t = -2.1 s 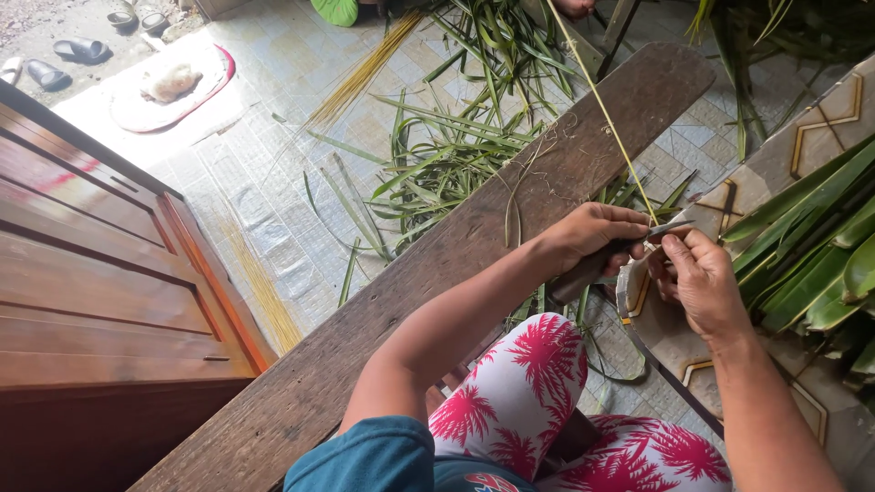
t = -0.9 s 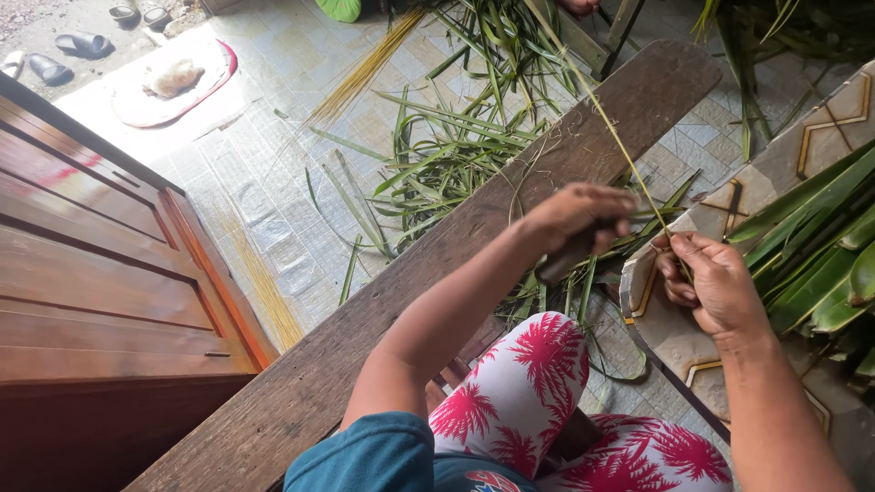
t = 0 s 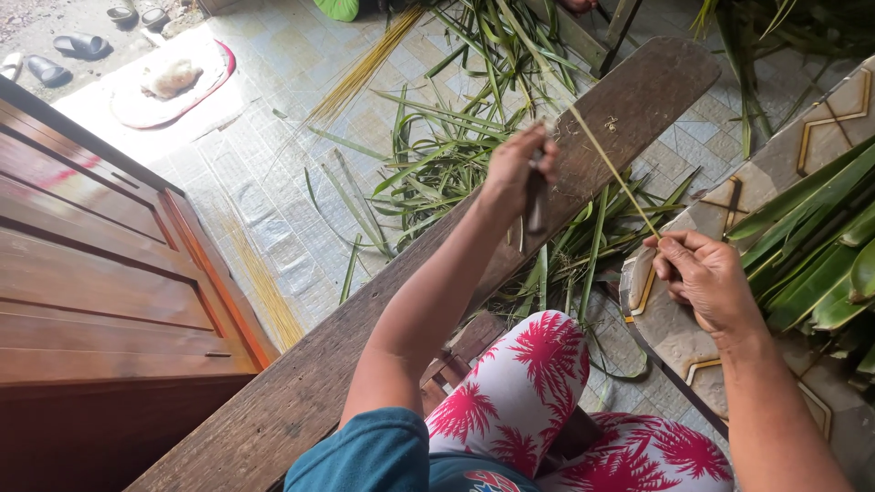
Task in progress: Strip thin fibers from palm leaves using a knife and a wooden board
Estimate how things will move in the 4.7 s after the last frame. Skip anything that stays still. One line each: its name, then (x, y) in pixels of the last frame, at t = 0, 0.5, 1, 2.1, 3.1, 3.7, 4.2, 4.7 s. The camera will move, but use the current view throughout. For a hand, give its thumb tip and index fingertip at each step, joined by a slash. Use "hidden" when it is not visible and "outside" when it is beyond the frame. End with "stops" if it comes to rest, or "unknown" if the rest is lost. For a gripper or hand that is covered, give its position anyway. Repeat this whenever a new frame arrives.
knife with wooden handle: (536, 184) (575, 248) (514, 169) (535, 180) (561, 209) (548, 181) (581, 224) (583, 225)
thin palm leaf midrib: (582, 126) (586, 123) (567, 155) (585, 134) (585, 136) (724, 253) outside (723, 394)
left hand: (542, 133)/(549, 121) (624, 208)/(635, 208) (513, 114)/(522, 104) (542, 128)/(554, 124) (584, 164)/(597, 156) (555, 136)/(558, 129) (628, 188)/(627, 186) (631, 187)/(626, 198)
right hand: (663, 244)/(647, 244) (664, 238)/(653, 241) (660, 247)/(643, 249) (667, 241)/(646, 252) (703, 258)/(681, 268) unknown

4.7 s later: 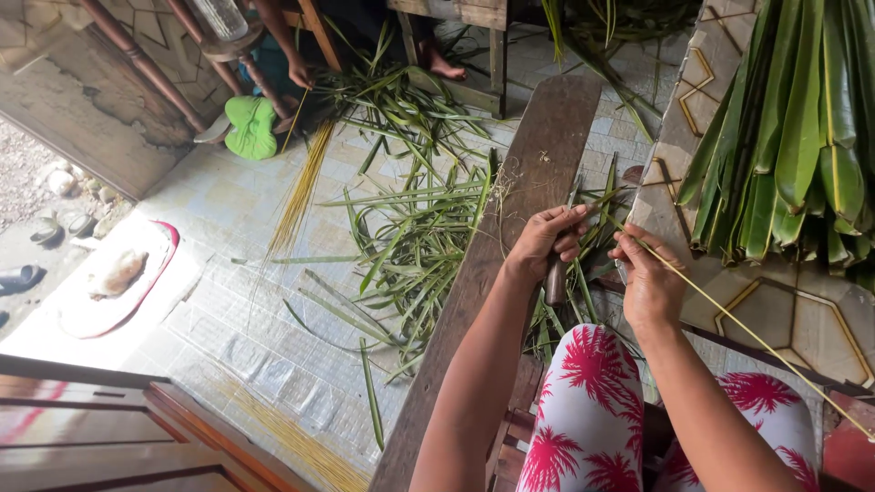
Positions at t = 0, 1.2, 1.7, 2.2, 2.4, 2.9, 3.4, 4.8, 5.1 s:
knife with wooden handle: (562, 249) (542, 248) (542, 242) (549, 245) (543, 244) (487, 247) (482, 253) (499, 239) (511, 241)
thin palm leaf midrib: (745, 328) (738, 356) (736, 344) (699, 342) (651, 304) (601, 341) (577, 328) (618, 346) (634, 342)
left hand: (583, 205)/(582, 213) (561, 205)/(564, 211) (559, 204)/(563, 211) (571, 205)/(568, 214) (568, 201)/(562, 208) (486, 206)/(494, 206) (482, 206)/(490, 209) (508, 195)/(518, 198) (524, 194)/(532, 200)

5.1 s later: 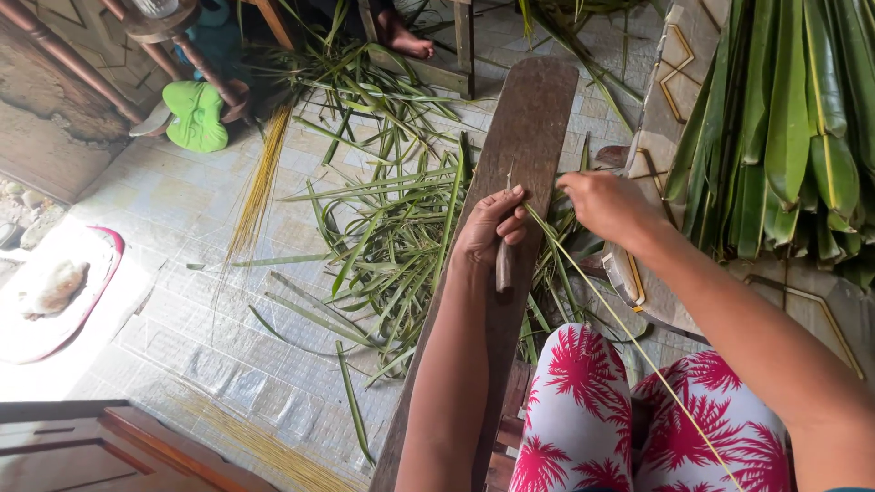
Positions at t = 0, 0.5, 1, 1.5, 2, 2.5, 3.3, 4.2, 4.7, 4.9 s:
knife with wooden handle: (505, 239) (514, 228) (525, 243) (519, 259) (513, 273) (520, 267) (528, 261) (538, 249) (522, 232) (527, 232)
thin palm leaf midrib: (636, 346) (653, 317) (613, 328) (614, 335) (637, 361) (640, 345) (627, 344) (643, 307) (622, 308) (619, 297)
left hand: (518, 187)/(526, 194) (526, 179)/(529, 188) (540, 176)/(517, 169) (549, 183)/(548, 188) (580, 202)/(559, 202) (552, 232)/(560, 206) (537, 226)/(519, 212) (544, 211)/(546, 198) (519, 196)/(526, 182) (522, 196)/(527, 182)
right hand: (573, 190)/(562, 188) (571, 240)/(563, 242) (551, 188)/(550, 191) (550, 193)/(551, 196) (561, 200)/(544, 210) (527, 221)/(536, 223) (541, 208)/(553, 216) (578, 217)/(570, 213) (577, 210)/(568, 210) (569, 225)/(562, 225)

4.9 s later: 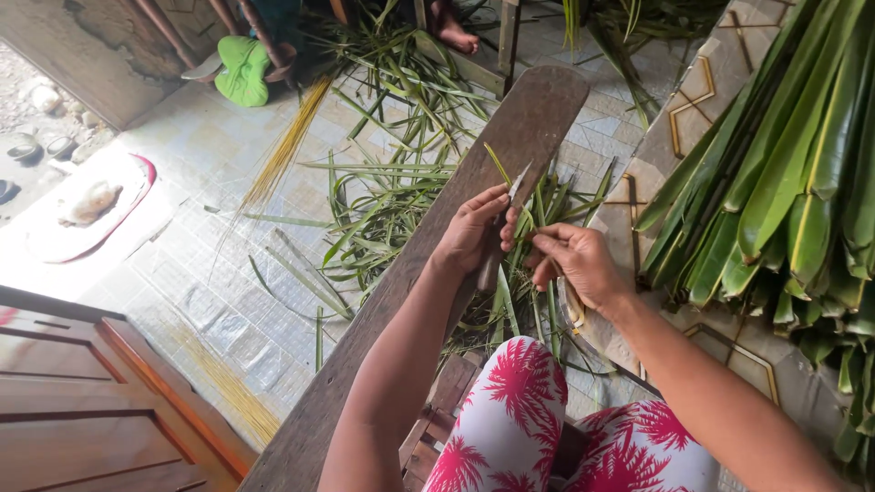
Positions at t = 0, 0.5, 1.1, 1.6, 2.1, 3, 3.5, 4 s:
knife with wooden handle: (499, 235) (510, 247) (486, 237) (477, 241) (456, 227) (420, 213) (498, 244) (470, 234)
thin palm leaf midrib: (571, 321) (606, 325) (601, 325) (603, 328) (608, 327) (611, 326) (604, 313) (608, 319)
left hand: (503, 198)/(511, 185) (527, 219)/(536, 210) (504, 211)/(512, 195) (501, 209)/(506, 200) (481, 193)/(480, 181) (429, 168)/(427, 160) (522, 215)/(530, 206) (494, 199)/(501, 185)
right hand: (539, 237)/(534, 236) (554, 231)/(546, 228) (548, 242)/(539, 238) (546, 246)/(538, 242) (549, 251)/(539, 250) (552, 254)/(542, 255) (562, 238)/(550, 238) (554, 247)/(542, 249)

